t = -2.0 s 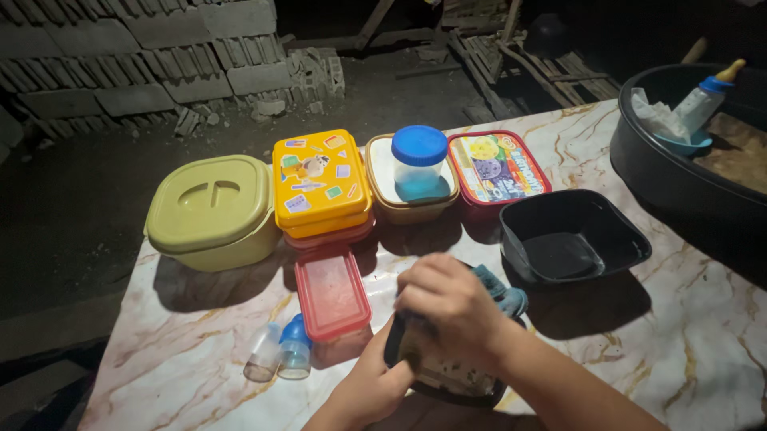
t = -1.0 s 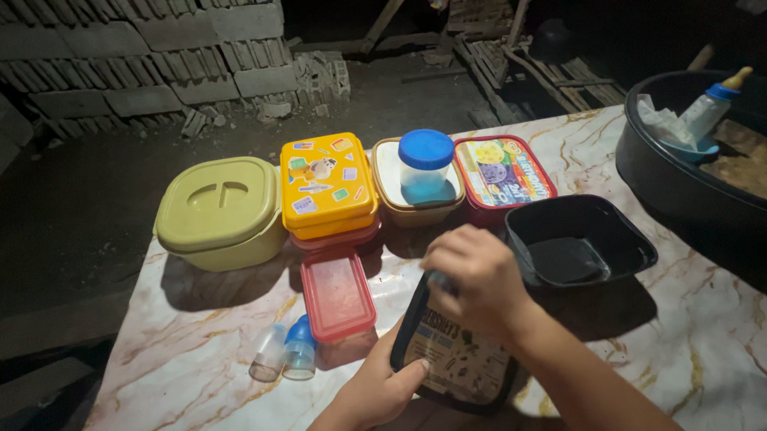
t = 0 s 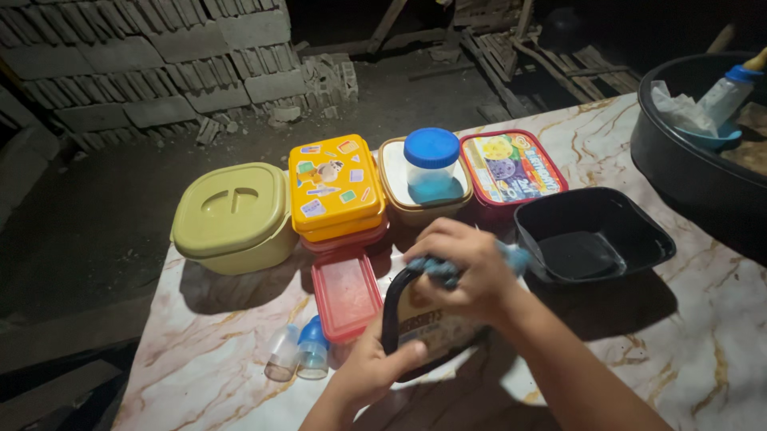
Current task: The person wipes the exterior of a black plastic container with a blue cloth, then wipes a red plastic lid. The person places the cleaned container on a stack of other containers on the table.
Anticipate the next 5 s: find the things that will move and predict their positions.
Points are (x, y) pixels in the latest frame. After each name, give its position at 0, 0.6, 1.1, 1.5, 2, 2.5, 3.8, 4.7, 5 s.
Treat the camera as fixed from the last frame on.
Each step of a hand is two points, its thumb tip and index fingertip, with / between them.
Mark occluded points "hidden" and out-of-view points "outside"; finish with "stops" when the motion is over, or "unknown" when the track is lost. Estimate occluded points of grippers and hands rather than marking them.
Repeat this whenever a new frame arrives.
black-rimmed Hershey's ice cream lid: (429, 318) (427, 314) (435, 310) (420, 330) (409, 340) (413, 330) (405, 296) (386, 264) (374, 262)
blue cloth: (446, 271) (453, 267) (465, 260) (506, 264) (511, 285) (508, 285) (507, 290) (502, 295) (504, 296)
left hand: (420, 351)/(420, 304) (413, 331)/(418, 312) (414, 333)/(422, 312) (416, 341)/(429, 317) (423, 337)/(429, 326) (406, 340)/(423, 316) (398, 320)/(406, 301) (348, 289)/(366, 272) (338, 286)/(362, 269)
right hand: (423, 276)/(411, 256) (426, 275)/(419, 250) (450, 252)/(444, 243) (424, 302)/(420, 282) (409, 326)/(405, 306) (416, 308)/(408, 289) (421, 280)/(420, 256) (417, 308)/(410, 288) (424, 302)/(417, 285)

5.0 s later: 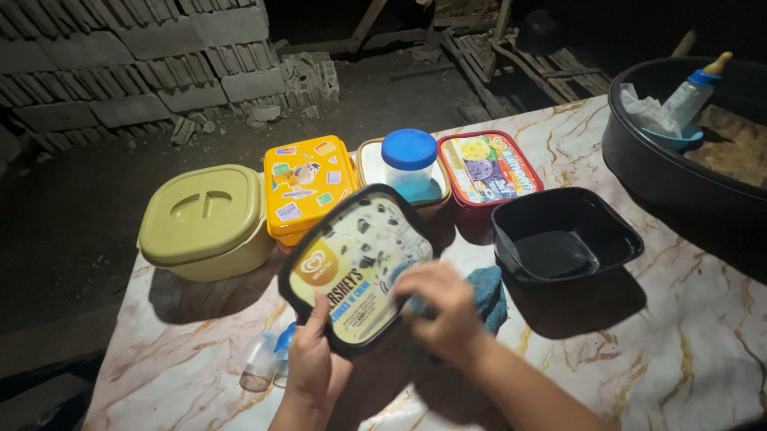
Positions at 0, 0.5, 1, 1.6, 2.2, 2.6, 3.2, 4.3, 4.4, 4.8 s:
black-rimmed Hershey's ice cream lid: (356, 268) (356, 269) (393, 319) (410, 318) (412, 324) (411, 329) (406, 328) (404, 320) (400, 334) (402, 338)
blue cloth: (485, 299) (444, 300) (458, 312) (450, 275) (460, 311) (457, 324) (447, 321) (446, 318) (485, 294) (481, 295)
left hand: (319, 293)/(344, 275) (317, 295)/(340, 272) (360, 327)/(373, 295) (391, 354)/(398, 322) (388, 361)/(405, 324) (395, 358)/(407, 320) (390, 354)/(401, 331) (381, 355)/(393, 323) (382, 356)/(397, 328) (389, 353)/(399, 318)
right hand: (406, 308)/(399, 290) (441, 265)/(436, 251) (441, 259)/(432, 245) (442, 238)/(440, 220) (430, 254)/(419, 237) (409, 280)/(397, 261) (419, 269)/(402, 251) (423, 258)/(414, 237) (391, 293)/(381, 266) (382, 284)/(372, 262)

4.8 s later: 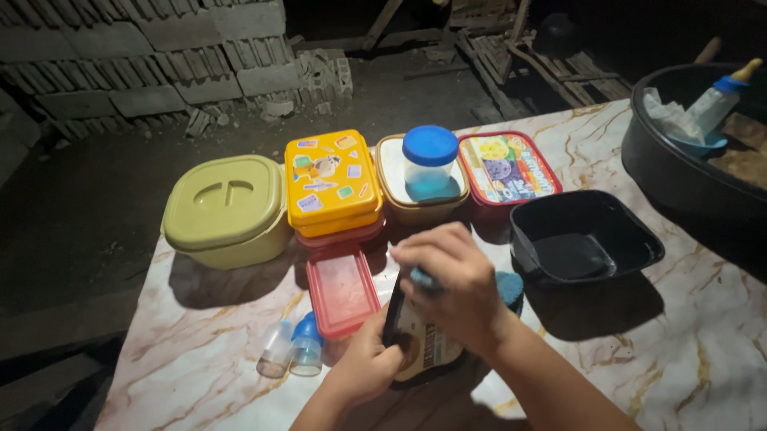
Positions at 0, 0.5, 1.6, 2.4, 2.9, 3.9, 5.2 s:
black-rimmed Hershey's ice cream lid: (419, 333) (418, 329) (395, 290) (380, 286) (408, 301) (378, 273) (604, 230)
blue cloth: (506, 291) (505, 291) (465, 304) (463, 321) (482, 316) (495, 322) (608, 280)
left hand: (406, 347)/(417, 313) (400, 350)/(415, 311) (381, 321)/(382, 290) (374, 309)/(374, 279) (390, 324)/(400, 292) (380, 332)/(371, 306) (554, 244)/(534, 238)
right hand: (407, 277)/(399, 254) (415, 268)/(409, 248) (460, 253)/(456, 244) (426, 267)/(415, 245) (438, 241)/(424, 224) (454, 307)/(445, 289) (656, 208)/(661, 204)

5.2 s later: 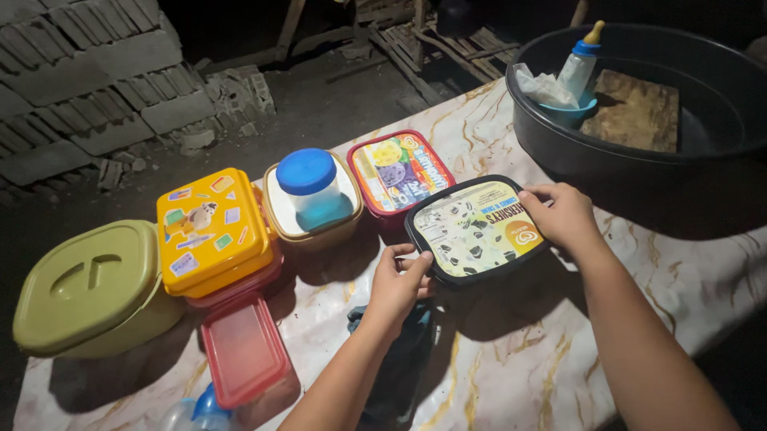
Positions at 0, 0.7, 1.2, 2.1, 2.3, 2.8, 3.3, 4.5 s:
black-rimmed Hershey's ice cream lid: (478, 229) (475, 234) (342, 265) (332, 315) (330, 314) (324, 314) (324, 307) (335, 309)
black plastic container: (487, 278) (483, 287) (354, 333) (338, 375) (333, 375) hidden hidden (360, 365)
left hand: (428, 255)/(415, 249) (406, 235)/(404, 233) (251, 267)/(259, 247) (265, 298)/(275, 280) (284, 305)/(251, 274) (331, 316)/(276, 280) (347, 335)/(285, 281) (334, 332)/(274, 283)
right hand: (522, 196)/(529, 190) (519, 197)/(514, 195) (415, 264)/(413, 259) (344, 335)/(334, 268) (326, 345)/(329, 263) (334, 349)/(335, 246) (340, 375)/(326, 255) (382, 296)/(373, 279)

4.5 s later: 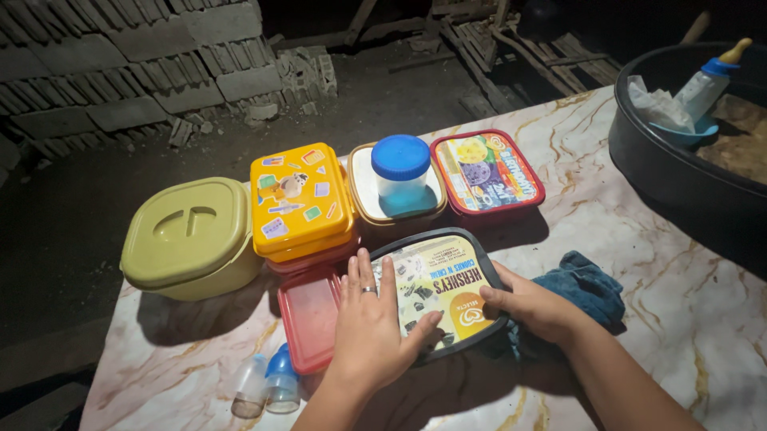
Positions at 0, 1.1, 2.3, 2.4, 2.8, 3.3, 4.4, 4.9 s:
black-rimmed Hershey's ice cream lid: (431, 293) (435, 298) (426, 278) (418, 281) (429, 262) (405, 313) (413, 289) (415, 305)
blue cloth: (580, 293) (556, 308) (534, 313) (540, 316) (518, 308) (516, 304) (523, 305) (521, 297)
left hand: (437, 315)/(380, 257) (442, 345)/(381, 252) (440, 352)/(356, 248) (447, 355)/(358, 249) (443, 354)/(360, 251) (446, 356)/(362, 249) (444, 357)/(362, 252) (419, 375)/(352, 249)
right hand: (479, 289)/(462, 271) (585, 256)/(588, 258) (418, 327)/(411, 315) (422, 304)/(417, 293) (404, 305)/(391, 294) (412, 295)/(389, 275) (427, 304)/(400, 299) (425, 297)/(394, 289)

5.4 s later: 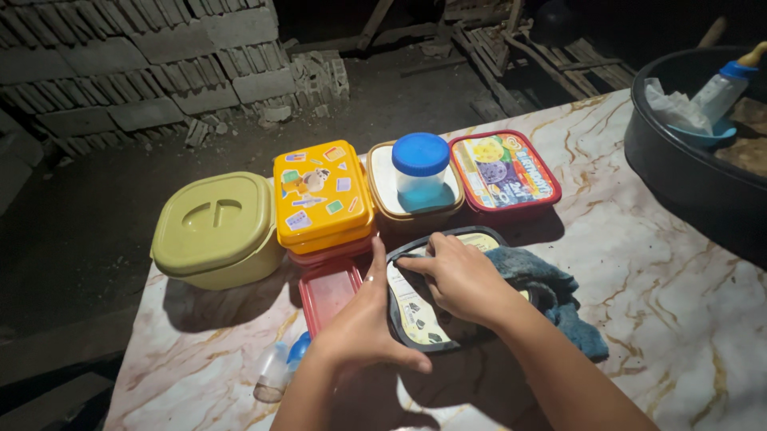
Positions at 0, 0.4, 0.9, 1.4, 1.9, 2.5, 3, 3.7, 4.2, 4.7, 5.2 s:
black-rimmed Hershey's ice cream lid: (425, 299) (435, 273) (436, 271) (422, 304) (422, 308) (455, 286) (462, 287) (459, 277) (452, 280) (456, 284) (452, 275)
blue cloth: (542, 285) (537, 286) (535, 290) (537, 285) (541, 285) (561, 340) (551, 280) (558, 308) (554, 298) (558, 292) (552, 295)
left hand: (425, 368)/(366, 240) (426, 360)/(366, 236) (426, 359)/(372, 237) (426, 359)/(375, 238) (431, 358)/(376, 237) (441, 361)/(377, 241) (441, 361)/(380, 240) stops
right hand: (430, 278)/(401, 263) (445, 318)/(408, 315) (445, 325)/(407, 323) (425, 285)/(393, 265) (426, 289)/(399, 266) (498, 253)/(470, 234) (500, 304)/(505, 299) (462, 350)/(427, 334) (471, 342)/(438, 339) (483, 336)/(454, 335) (470, 336)/(446, 340)

